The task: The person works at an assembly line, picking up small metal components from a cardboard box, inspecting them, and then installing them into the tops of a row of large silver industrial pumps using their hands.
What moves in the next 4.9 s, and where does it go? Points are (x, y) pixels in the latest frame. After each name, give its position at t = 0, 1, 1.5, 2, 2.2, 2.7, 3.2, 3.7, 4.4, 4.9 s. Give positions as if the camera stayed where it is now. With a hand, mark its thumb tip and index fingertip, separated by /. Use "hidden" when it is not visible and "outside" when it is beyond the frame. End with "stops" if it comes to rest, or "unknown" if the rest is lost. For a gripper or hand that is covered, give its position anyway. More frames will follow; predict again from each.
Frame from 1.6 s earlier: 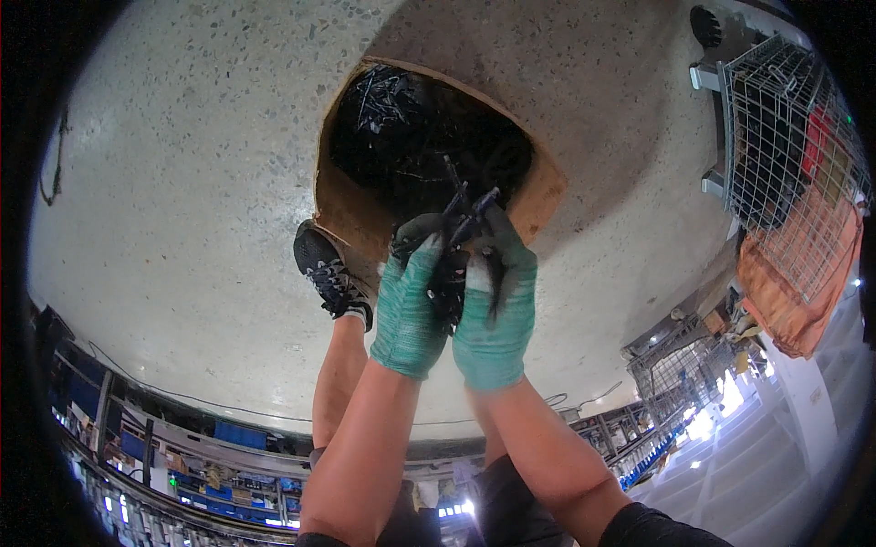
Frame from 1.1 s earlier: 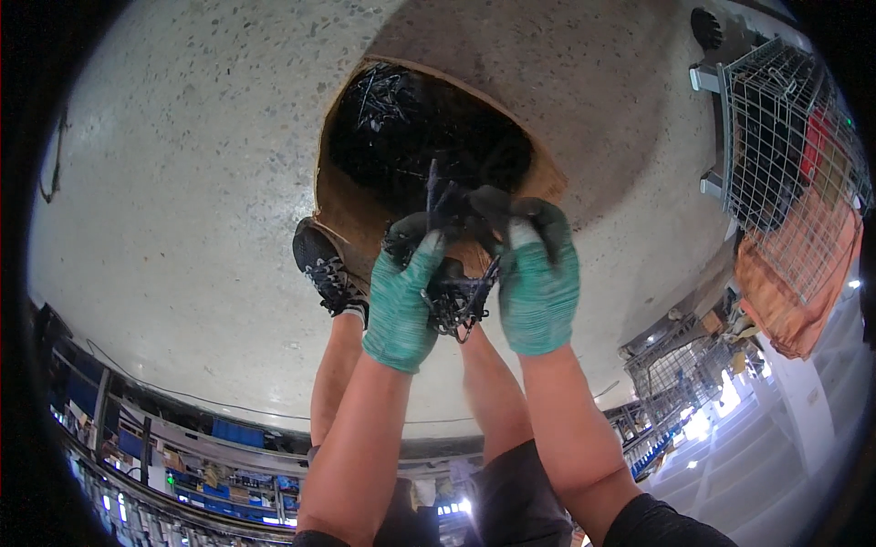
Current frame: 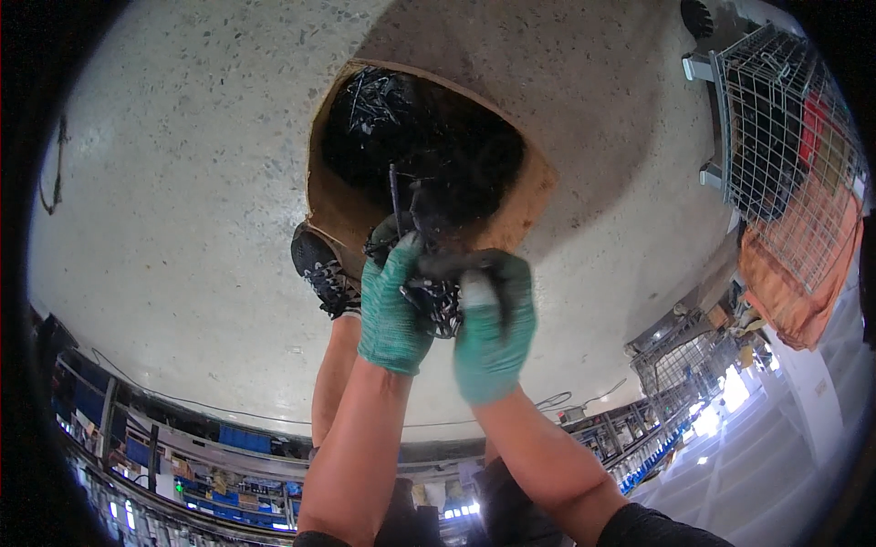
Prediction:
bunch of dark metal hook bolts: (424, 280) (404, 309) outside outside outside outside outside outside outside outside
dark metal hook bolt: hidden (468, 275) (572, 545) hidden hidden hidden (283, 519) outside outside outside
left hand: (416, 236)/(414, 217) (387, 265)/(384, 238) outside outside outside outside outside outside outside outside
right hand: (472, 276)/(474, 258) (460, 330)/(465, 302) (624, 544)/(618, 521) (367, 510)/(374, 495) (347, 473)/(374, 487) (358, 510)/(353, 494) (283, 521)/(280, 512) outside/(271, 546) outside outside

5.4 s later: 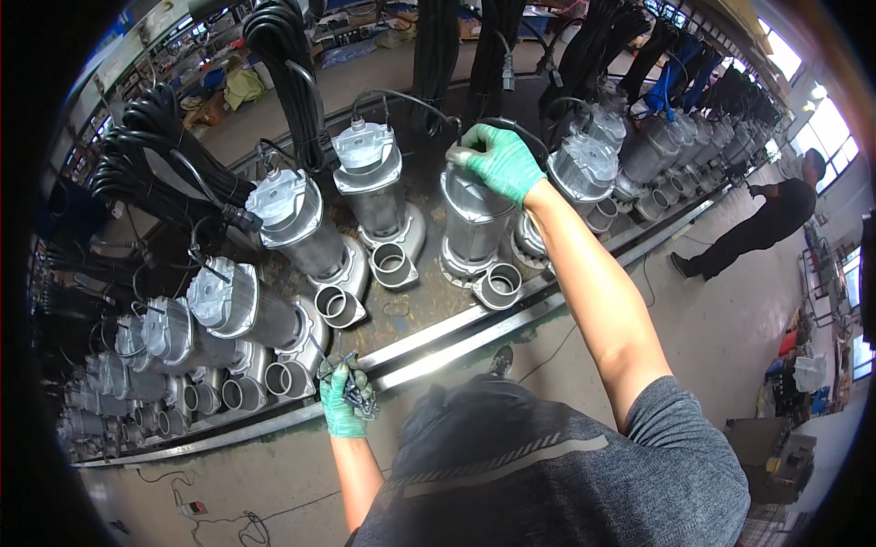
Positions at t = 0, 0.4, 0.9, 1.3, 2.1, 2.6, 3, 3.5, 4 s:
bunch of dark metal hook bolts: (357, 391) (353, 395) (356, 395) (349, 398) (351, 400) (351, 404) (348, 410) (354, 408) (358, 409)
dark metal hook bolt: (458, 138) (464, 138) (457, 129) (437, 127) hidden hidden (466, 159) (473, 162) hidden
left hand: (343, 367)/(337, 358) (338, 369)/(332, 363) (336, 370)/(342, 366) (329, 371)/(328, 363) (332, 376)/(327, 369) (332, 379)/(325, 373) (326, 386)/(322, 379) (335, 382)/(330, 376) (338, 380)/(344, 378)
right hand: (451, 157)/(462, 154) (444, 158)/(464, 152) (444, 150)/(453, 118) (439, 133)/(436, 115) (435, 146)/(459, 145) (449, 114)/(465, 117) (455, 129)/(463, 123) (468, 141)/(474, 136) (461, 115)/(465, 112)

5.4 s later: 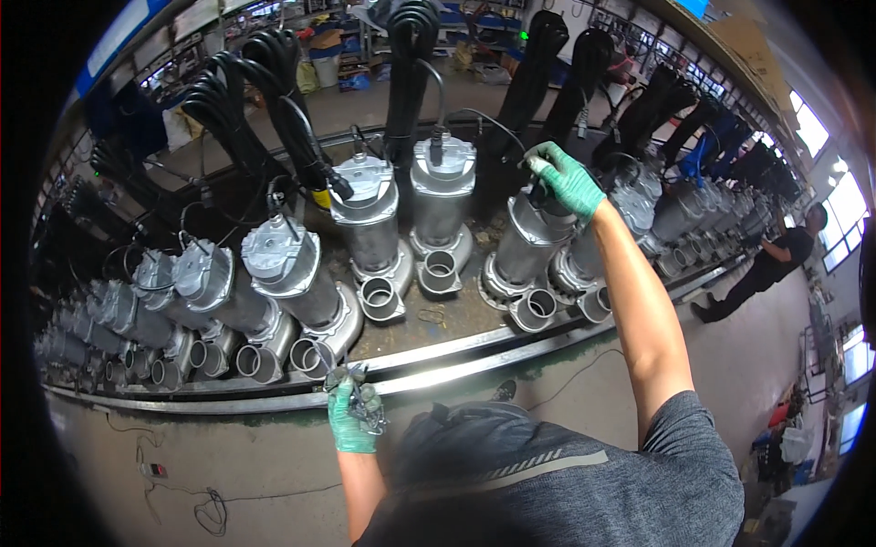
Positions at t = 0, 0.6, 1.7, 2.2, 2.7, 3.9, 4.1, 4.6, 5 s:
bunch of dark metal hook bolts: (364, 403) (370, 399) (372, 400) (371, 410) (361, 423) (413, 426) (437, 393) (426, 403) (416, 410)
left hand: (346, 379)/(341, 371) (354, 373)/(348, 364) (352, 373)/(348, 363) (356, 381)/(354, 374) (343, 405)/(346, 400) (395, 410)/(394, 401) (408, 363)/(405, 354) (400, 378)/(390, 367) (395, 381)/(389, 366)
right hand: (530, 162)/(530, 158) (551, 163)/(528, 165) (529, 155)/(527, 172) (517, 146)/(528, 162) (503, 295)/(490, 276) (694, 486)/(664, 512) (706, 455)/(678, 473) (658, 488)/(616, 496) (623, 512)/(572, 511)

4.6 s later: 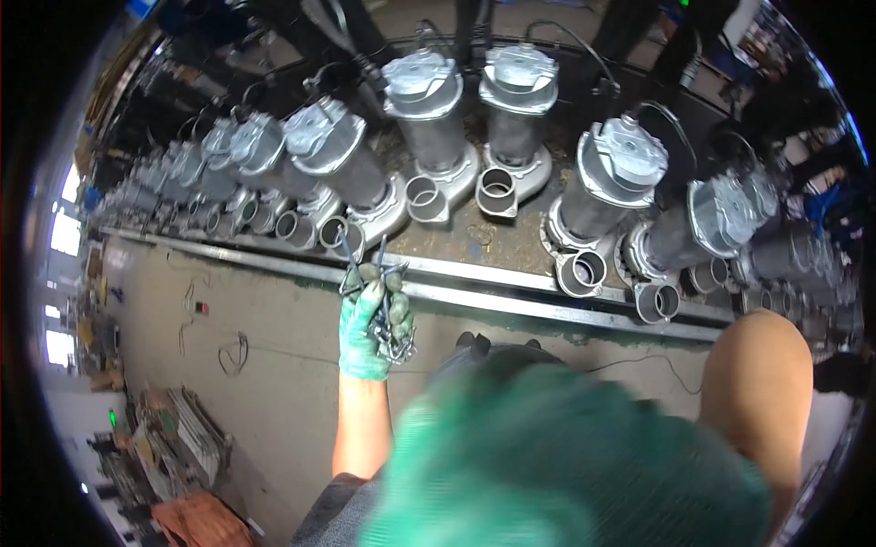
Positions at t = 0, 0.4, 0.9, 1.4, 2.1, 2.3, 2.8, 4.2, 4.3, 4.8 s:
bunch of dark metal hook bolts: (390, 319) (384, 322) (374, 327) (368, 336) (493, 323) (552, 302) (568, 295) (573, 283) (573, 278) (570, 287)
dark metal hook bolt: hidden hidden (614, 110) (604, 111) (594, 115) (592, 124) (581, 123) (597, 114) stops
left hand: (373, 284)/(370, 269) (374, 285)/(376, 269) (361, 293)/(360, 277) (350, 305)/(349, 293) (503, 299)/(495, 293) (572, 287)/(571, 283) (593, 285)/(594, 282) (588, 285)/(588, 282) stops
right hand: outside/(396, 536) outside/(345, 507) (625, 85)/(623, 64) (613, 111)/(582, 83) (593, 100)/(583, 95) (577, 102)/(570, 84) (567, 107)/(596, 103) (608, 116)/(570, 86) (606, 113)/(573, 88) (599, 116)/(581, 92)

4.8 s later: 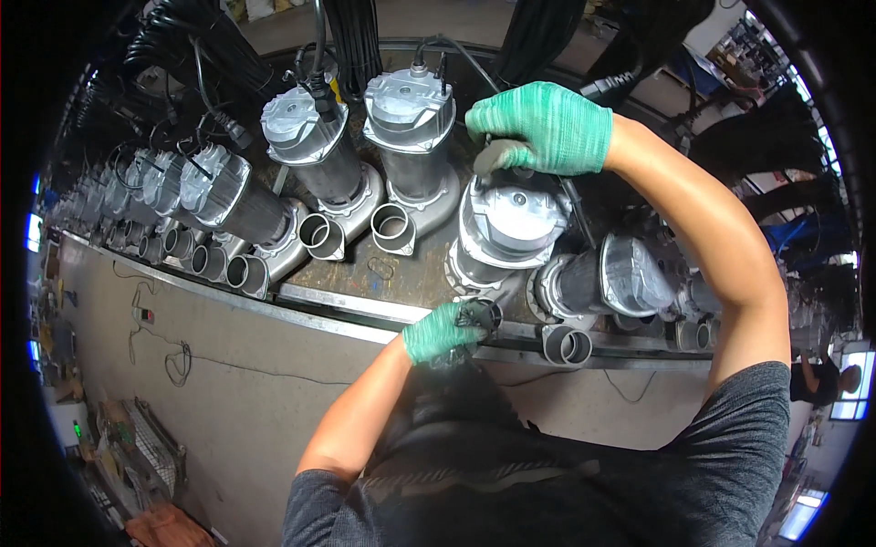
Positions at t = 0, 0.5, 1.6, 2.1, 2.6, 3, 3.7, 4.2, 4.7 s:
bunch of dark metal hook bolts: (468, 332) (443, 363) (488, 377) (478, 335) stops
dark metal hook bolt: hidden hidden (525, 355) (746, 303) (716, 237) (710, 236) (711, 238) (707, 232) (702, 236)
left hand: (485, 335)/(491, 325) (468, 371)/(474, 363) (494, 334)/(521, 357) (482, 295)/(490, 304) (484, 292)/(487, 294) (489, 293)/(493, 294) stops
right hand: (489, 166)/(474, 131) (498, 349)/(475, 317) (535, 365)/(533, 344) (709, 309)/(719, 299) (697, 247)/(689, 241) (684, 247)/(687, 240) (689, 256)/(686, 241) (682, 254)/(683, 242) (677, 246)/(681, 244)

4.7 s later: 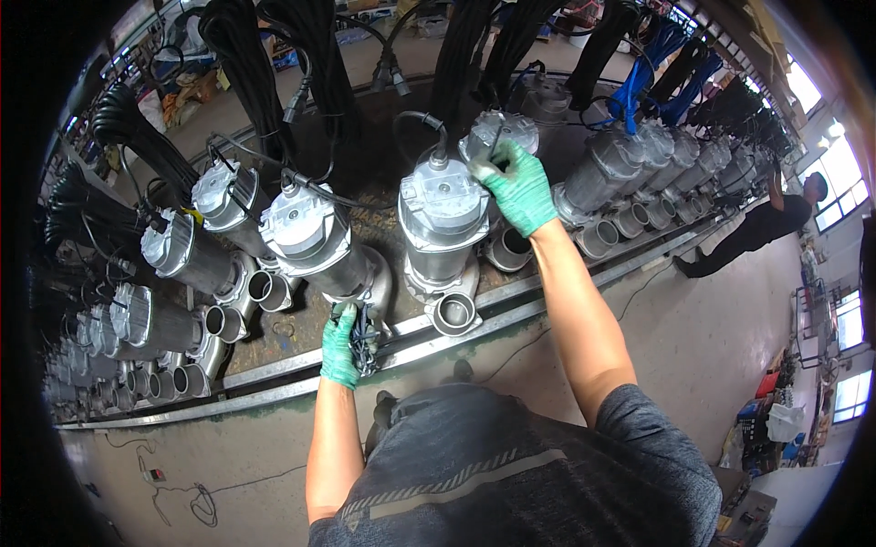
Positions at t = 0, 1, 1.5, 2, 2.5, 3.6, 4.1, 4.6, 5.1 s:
bunch of dark metal hook bolts: (364, 341) (360, 340) (356, 339) (357, 339) (364, 340) (432, 334) (436, 334) stops
left hand: (353, 305)/(358, 305) (350, 306)/(356, 307) (346, 303)/(354, 303) (345, 308)/(349, 307) (351, 308)/(354, 307) (418, 306)/(425, 303) (423, 300)/(437, 306) (427, 300)/(437, 306) (432, 300)/(443, 307)
right hand: (471, 167)/(483, 163) (469, 129)/(486, 126) (464, 99)/(467, 91) (473, 137)/(452, 135) (473, 126)/(486, 139) (469, 124)/(451, 108) (467, 129)/(451, 117) (466, 136)/(465, 121) (474, 129)/(472, 118)

